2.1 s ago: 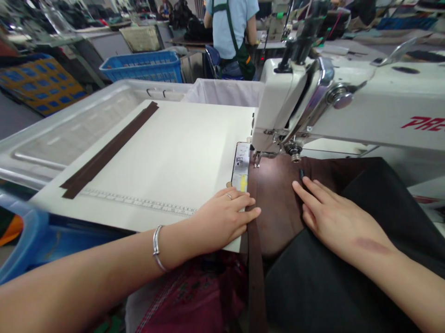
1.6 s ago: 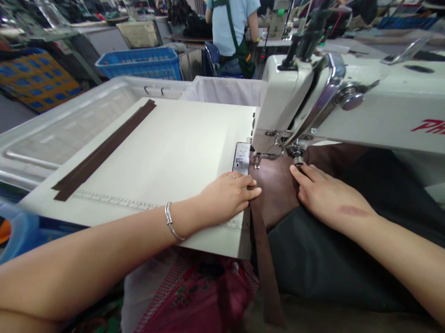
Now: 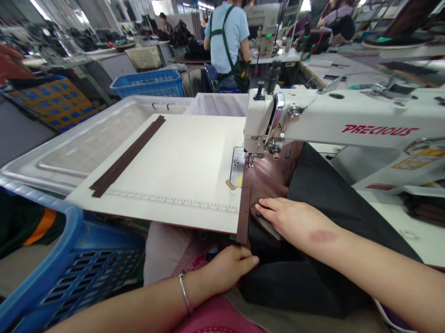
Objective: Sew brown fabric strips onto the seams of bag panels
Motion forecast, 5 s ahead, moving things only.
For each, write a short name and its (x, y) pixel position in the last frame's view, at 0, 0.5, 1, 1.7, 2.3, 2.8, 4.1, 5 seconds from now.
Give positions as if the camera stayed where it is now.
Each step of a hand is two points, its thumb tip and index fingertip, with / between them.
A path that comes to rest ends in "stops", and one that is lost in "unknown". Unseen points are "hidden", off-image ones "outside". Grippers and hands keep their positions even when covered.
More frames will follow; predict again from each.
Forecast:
brown, black and beige bag panel: (306, 236) (309, 237) (312, 244) (277, 236) (287, 229) (271, 233) (275, 226) (273, 215)
brown fabric strip: (245, 203) (245, 203) (245, 203) (248, 175) (243, 198) (246, 177) (245, 182) (250, 175)
left hand: (263, 262)/(257, 272) (277, 281)/(273, 277) (287, 290)/(277, 286) (224, 190)/(216, 184) (234, 282)/(235, 277) (203, 175)/(201, 182) (248, 193)/(242, 204) (250, 188)/(252, 185)
right hand: (274, 221)/(257, 208) (271, 212)/(260, 211) (272, 212)/(261, 213) (266, 219)/(254, 208) (259, 213)/(256, 215) (256, 216)/(251, 216) (262, 220)/(256, 220) (261, 198)/(256, 197)

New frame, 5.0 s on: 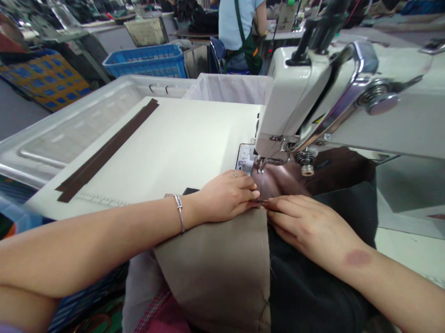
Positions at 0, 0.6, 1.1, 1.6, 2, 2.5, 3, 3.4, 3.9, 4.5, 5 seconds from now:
brown, black and beige bag panel: (289, 250) (290, 242) (265, 230) (265, 228) (263, 225) (264, 227) (262, 225) (263, 224) (262, 225) (261, 226) (259, 228)
brown fabric strip: (259, 185) (256, 196) (255, 193) (263, 180) (274, 175) (272, 174) (274, 174) (274, 174) (273, 174) (269, 178) (256, 185)
left hand: (259, 205)/(260, 199) (281, 316)/(294, 274) (226, 205)/(225, 193) (245, 197)/(251, 192) (250, 186)/(259, 187) (257, 192)/(262, 188) (255, 188)/(263, 188) (259, 192)/(260, 189) (257, 190)/(261, 188) (258, 192)/(256, 190) (247, 182)/(251, 174)
right hand: (273, 222)/(266, 217) (274, 203)/(273, 214) (271, 206)/(267, 208) (274, 196)/(267, 195) (274, 191)/(267, 188) (273, 189)/(266, 186) (274, 189)/(266, 186) (274, 189)/(266, 186) (272, 189)/(267, 188) (267, 194)/(264, 196) (263, 200)/(260, 204)

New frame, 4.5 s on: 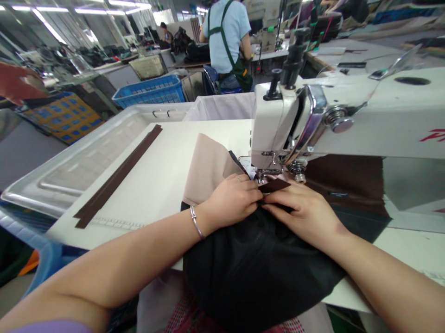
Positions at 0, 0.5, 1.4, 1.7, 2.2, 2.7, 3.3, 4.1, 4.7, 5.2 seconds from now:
brown, black and beige bag panel: (268, 236) (265, 238) (266, 235) (263, 239) (287, 252) (270, 259) (271, 246) (271, 240) (270, 244) (270, 251)
brown fabric strip: (270, 187) (259, 195) (256, 194) (258, 198) (255, 196) (255, 205) (260, 190) (258, 191) (260, 190) (261, 204)
left hand: (261, 202)/(259, 201) (249, 193)/(252, 185) (225, 248)/(224, 253) (246, 228)/(240, 224) outside (241, 220)/(241, 188) (258, 221)/(263, 202) (260, 197)/(248, 209) (266, 194)/(256, 204) (262, 211)/(259, 208)
right hand: (269, 203)/(266, 205) (266, 209)/(264, 213) (263, 215)/(264, 220) (273, 223)/(269, 226) (268, 209)/(267, 213) (274, 223)/(266, 220) (272, 220)/(259, 217) (282, 224)/(261, 217) (283, 226)/(263, 218) (282, 223)/(267, 211)

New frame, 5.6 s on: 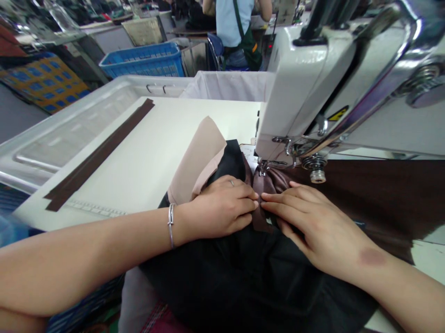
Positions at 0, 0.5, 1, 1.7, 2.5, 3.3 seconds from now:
brown, black and beige bag panel: (268, 250) (269, 239) (264, 239) (268, 234) (267, 228) (264, 228)
brown fabric strip: (259, 203) (260, 193) (258, 186) stops
left hand: (255, 216)/(258, 208) (258, 202)/(257, 198) (260, 188)/(251, 197) (254, 194)/(257, 195) (254, 188)/(258, 189) (251, 188)/(259, 186)
right hand: (280, 221)/(263, 208) (280, 211)/(262, 198) (279, 215)/(260, 206) (280, 207)/(264, 196) (283, 197)/(264, 187) (280, 195)/(264, 184)

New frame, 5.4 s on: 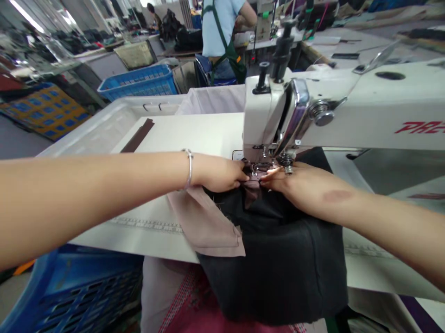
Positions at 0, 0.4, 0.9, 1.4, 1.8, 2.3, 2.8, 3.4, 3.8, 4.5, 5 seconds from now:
brown, black and beige bag panel: (271, 231) (275, 228) (275, 225) (274, 221) (274, 218) (274, 217) (270, 220) (281, 190) (281, 196) (275, 196) (273, 187)
brown fabric strip: (252, 187) (256, 187) (256, 188) (256, 188) (256, 186) (256, 186) (259, 181) (261, 196) (262, 206) (256, 206) (256, 202)
left hand: (244, 185)/(247, 185) (240, 196)/(252, 183) (243, 197)/(255, 182) (243, 193)/(254, 179) (242, 191)/(254, 178) (241, 187)/(254, 178) (234, 166)/(249, 166) (239, 204)/(242, 197) (238, 190)/(250, 181) (247, 198)/(254, 192) (247, 183)/(252, 181)
right hand: (277, 183)/(264, 186) (275, 184)/(260, 184) (276, 184)/(258, 183) (276, 182)/(260, 179) (276, 179)/(259, 177) (278, 180)/(260, 178) (280, 212)/(261, 196) (307, 179)/(312, 177) (269, 214)/(258, 189) (265, 209)/(259, 190) (264, 200)/(262, 187)

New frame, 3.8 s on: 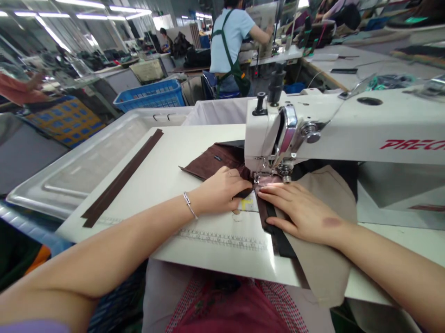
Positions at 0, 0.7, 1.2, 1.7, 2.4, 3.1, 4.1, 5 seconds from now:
brown, black and beige bag panel: (282, 203) (276, 203) (274, 195) (277, 197) (283, 192) (295, 210) (286, 238) (306, 232)
left hand: (240, 197)/(252, 189) (249, 205)/(255, 200) (249, 190)/(254, 189) (195, 154)/(194, 132) (283, 236)/(291, 202) (277, 278)/(296, 270) (258, 307)/(273, 264) (243, 272)/(275, 244)
right hand: (269, 221)/(259, 197) (266, 216)/(260, 198) (265, 207)/(263, 194) (277, 235)/(271, 215) (332, 184)/(336, 169) (357, 196)/(361, 197) (272, 238)/(259, 212) (260, 256)/(253, 245)

